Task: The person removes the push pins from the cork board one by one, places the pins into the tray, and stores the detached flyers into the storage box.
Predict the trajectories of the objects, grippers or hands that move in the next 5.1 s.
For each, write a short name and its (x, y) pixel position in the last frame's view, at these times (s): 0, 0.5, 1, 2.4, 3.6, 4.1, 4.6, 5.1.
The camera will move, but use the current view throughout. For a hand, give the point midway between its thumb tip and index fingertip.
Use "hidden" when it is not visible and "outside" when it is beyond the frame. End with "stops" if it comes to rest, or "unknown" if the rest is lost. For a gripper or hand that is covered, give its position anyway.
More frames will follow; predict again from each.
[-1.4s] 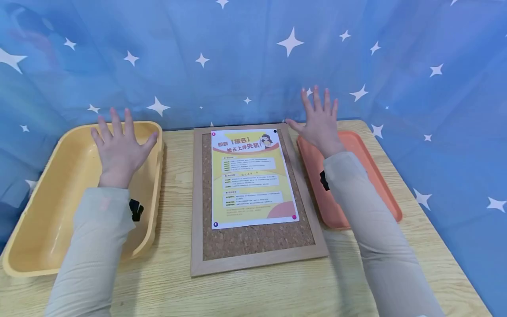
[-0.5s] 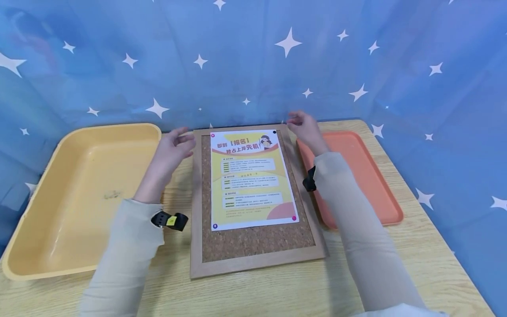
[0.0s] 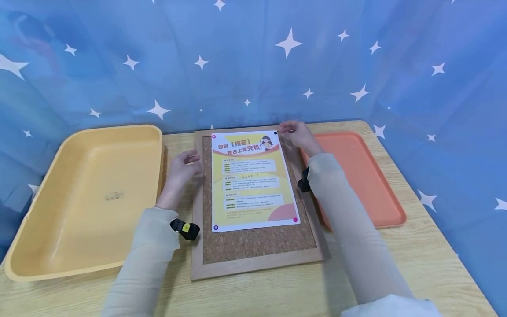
left hand: (203, 156) (205, 166) (203, 166) stops

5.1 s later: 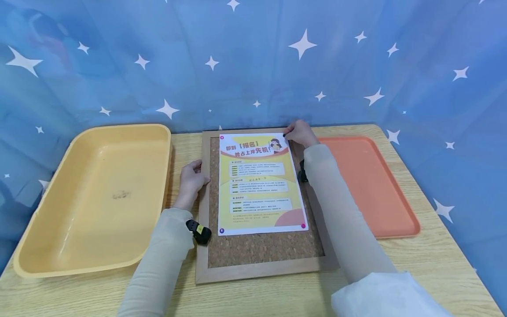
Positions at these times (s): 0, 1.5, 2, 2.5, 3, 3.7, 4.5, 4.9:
black push pin: (284, 134) (285, 133) (301, 128) (328, 144) (338, 160) (337, 167) stops
right hand: (291, 135) (291, 134) (306, 130) (335, 144) (345, 159) (345, 168) (328, 175) (311, 203)

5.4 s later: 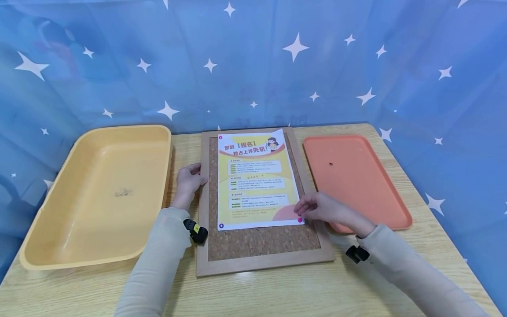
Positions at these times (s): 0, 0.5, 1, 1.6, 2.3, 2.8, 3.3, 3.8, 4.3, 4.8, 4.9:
pink push pin: (299, 220) (300, 220) (300, 220) (300, 220) (300, 220) (304, 206) (322, 179) stops
right hand: (305, 214) (305, 219) (307, 222) (306, 222) (305, 223) (310, 207) (325, 181) (335, 178) stops

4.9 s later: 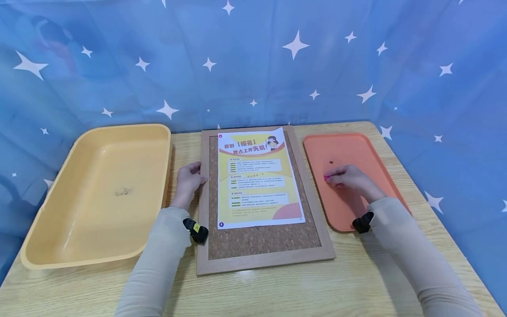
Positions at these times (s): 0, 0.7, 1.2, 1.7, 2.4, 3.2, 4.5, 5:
right hand: (332, 178) (308, 171) (263, 190) (234, 212) (228, 223) (228, 228) stops

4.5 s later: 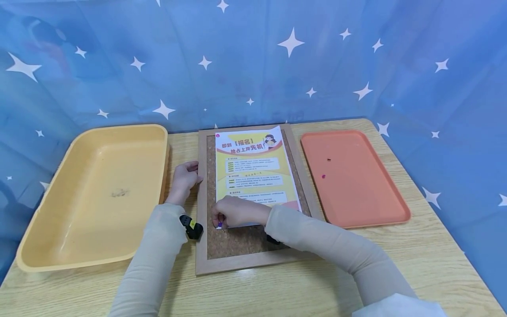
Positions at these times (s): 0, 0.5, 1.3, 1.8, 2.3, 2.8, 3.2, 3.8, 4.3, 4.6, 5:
purple push pin: (219, 225) (220, 225) (220, 224) (224, 213) (260, 175) (297, 149) (318, 145) (334, 150) (335, 154) stops
right hand: (227, 227) (227, 227) (225, 231) (230, 216) (266, 177) (301, 150) (323, 146) (339, 151) stops

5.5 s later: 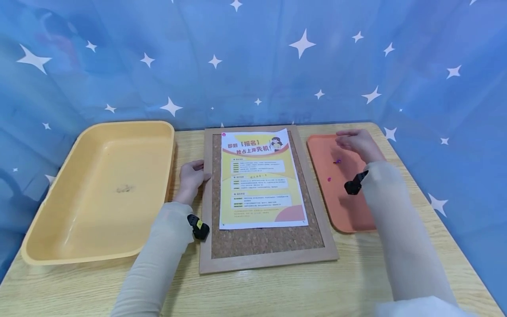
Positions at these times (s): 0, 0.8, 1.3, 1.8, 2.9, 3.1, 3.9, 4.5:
right hand: (343, 137) (271, 126) (241, 136) (234, 137) stops

